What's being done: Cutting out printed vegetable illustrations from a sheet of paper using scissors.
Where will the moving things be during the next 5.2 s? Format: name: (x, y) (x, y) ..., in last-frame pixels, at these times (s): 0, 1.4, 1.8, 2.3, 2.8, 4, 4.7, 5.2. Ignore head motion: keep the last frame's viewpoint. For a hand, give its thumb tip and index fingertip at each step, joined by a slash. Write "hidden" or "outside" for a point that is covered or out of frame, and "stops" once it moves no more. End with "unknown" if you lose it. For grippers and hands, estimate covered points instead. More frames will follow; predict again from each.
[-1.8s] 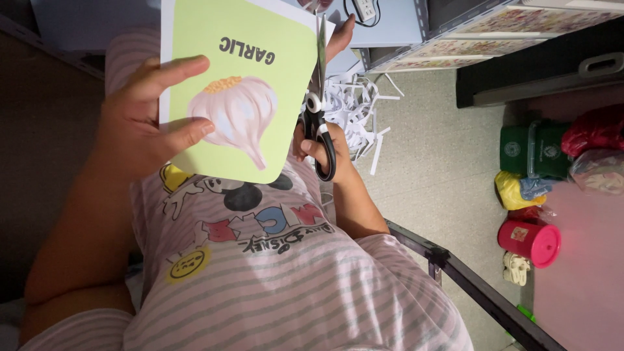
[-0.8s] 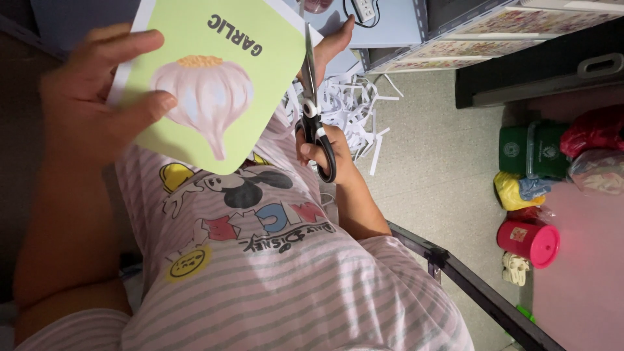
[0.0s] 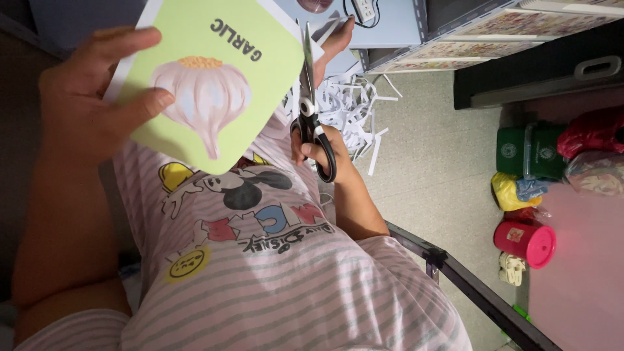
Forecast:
green garlic picture card: (209, 78) (224, 68) (228, 73) (229, 75) (213, 66) (185, 53) (189, 54) (211, 74)
black-handled scissors: (308, 110) (319, 110) (322, 112) (324, 111) (318, 114) (308, 122) (308, 121) (318, 120)
left hand: (168, 91)/(149, 40) (201, 124)/(175, 94) (206, 128)/(181, 98) (205, 131)/(181, 102) (186, 118)/(156, 85) (165, 95)/(118, 49) (166, 96)/(123, 52) (185, 110)/(153, 70)
right hand: (300, 146)/(301, 154) (304, 150)/(291, 144) (310, 151)/(294, 145) (312, 148)/(298, 146) (310, 152)/(296, 154) (305, 157)/(299, 165) stops

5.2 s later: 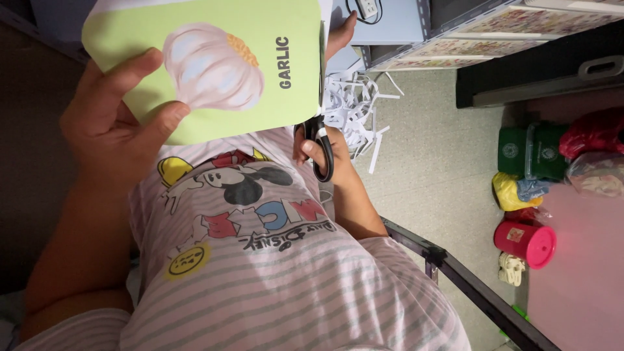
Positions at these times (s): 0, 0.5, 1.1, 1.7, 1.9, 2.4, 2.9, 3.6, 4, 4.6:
green garlic picture card: (211, 66) (226, 81) (217, 77) (257, 65) (246, 67) (210, 59) (215, 65) (213, 66) (208, 62) (197, 51)
black-handled scissors: (319, 115) (328, 110) (324, 110) (300, 112) (291, 110) (314, 111) (318, 107) (317, 107) stops
left hand: (183, 103)/(152, 61) (193, 111)/(169, 72) (183, 106)/(159, 64) (210, 101)/(191, 64) (223, 103)/(213, 65) (235, 113)/(205, 79) (239, 117)/(208, 86) (239, 119)/(209, 88) (233, 115)/(201, 85) (221, 103)/(190, 78)
right hand: (302, 143)/(300, 157) (307, 139)/(300, 147) (305, 137)/(303, 146) (279, 138)/(277, 154) (271, 142)/(272, 157) (288, 145)/(278, 127) (295, 141)/(285, 115) (296, 139)/(286, 119) (296, 141)/(285, 146) (296, 140)/(291, 152)

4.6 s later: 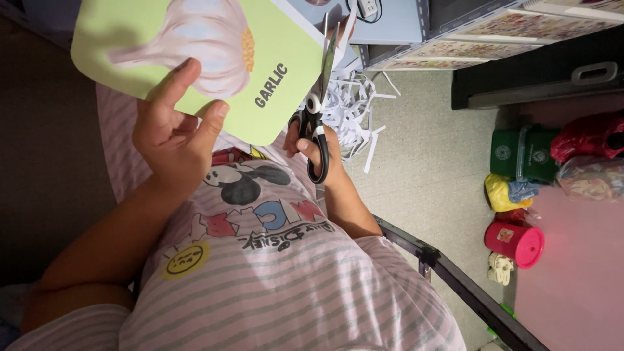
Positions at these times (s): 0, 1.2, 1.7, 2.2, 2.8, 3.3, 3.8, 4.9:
green garlic picture card: (197, 47) (176, 34) (176, 33) (183, 38) (184, 37) (193, 37) (192, 36) (199, 42)
black-handled scissors: (314, 106) (307, 111) (302, 117) (303, 116) (301, 119) (298, 122) (297, 123) (293, 124)
left hand: (221, 101)/(190, 74) (199, 77)/(162, 40) (199, 74)/(149, 28) (207, 78)/(162, 31) (196, 75)/(149, 23) (186, 65)/(144, 14) (185, 63)/(143, 10) (194, 71)/(157, 23)
right hand: (297, 140)/(291, 152) (295, 146)/(295, 154) (292, 151)/(292, 162) (294, 152)/(293, 158) (294, 154)/(295, 165) (293, 155)/(295, 166) (291, 156)/(296, 168) (286, 159)/(288, 166)

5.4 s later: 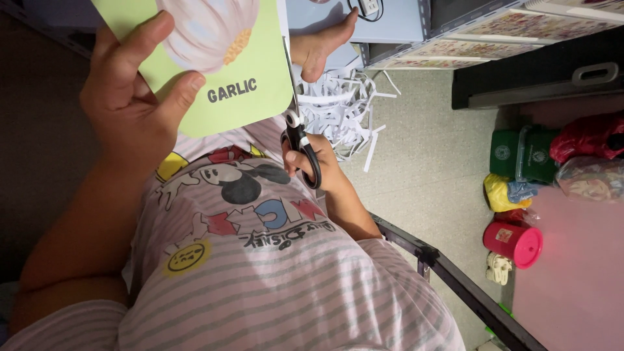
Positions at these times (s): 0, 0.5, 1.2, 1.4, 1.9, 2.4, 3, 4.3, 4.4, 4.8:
green garlic picture card: (205, 41) (220, 50) (238, 63) (239, 65) (254, 82) (259, 83) (264, 87) (240, 77) (235, 70) (211, 51)
black-handled scissors: (293, 120) (304, 119) (312, 111) (313, 110) (321, 106) (327, 104) (328, 107) (335, 103) (341, 102) (301, 132)
left hand: (201, 74)/(161, 26) (217, 88)/(186, 45) (230, 104)/(205, 61) (232, 106)/(208, 64) (241, 125)/(225, 82) (243, 123)/(231, 82) (246, 129)/(237, 87) (225, 114)/(211, 66) (222, 109)/(203, 60) (211, 85)/(175, 39)
right hand: (285, 153)/(291, 168) (287, 150)/(287, 161) (291, 147)/(287, 147) (291, 143)/(288, 145) (300, 141)/(290, 120) (306, 141)/(296, 124) (306, 138)/(297, 125) (319, 137)/(315, 147) (322, 139)/(312, 146) (289, 169)/(283, 172)

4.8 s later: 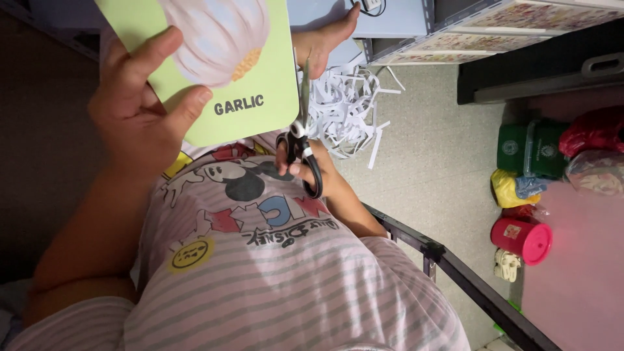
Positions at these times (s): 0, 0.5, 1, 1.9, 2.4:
right hand: (288, 168)/(283, 171) (287, 159)/(286, 170) (290, 163)/(287, 172) (289, 159)/(287, 170) (283, 152)/(285, 168)

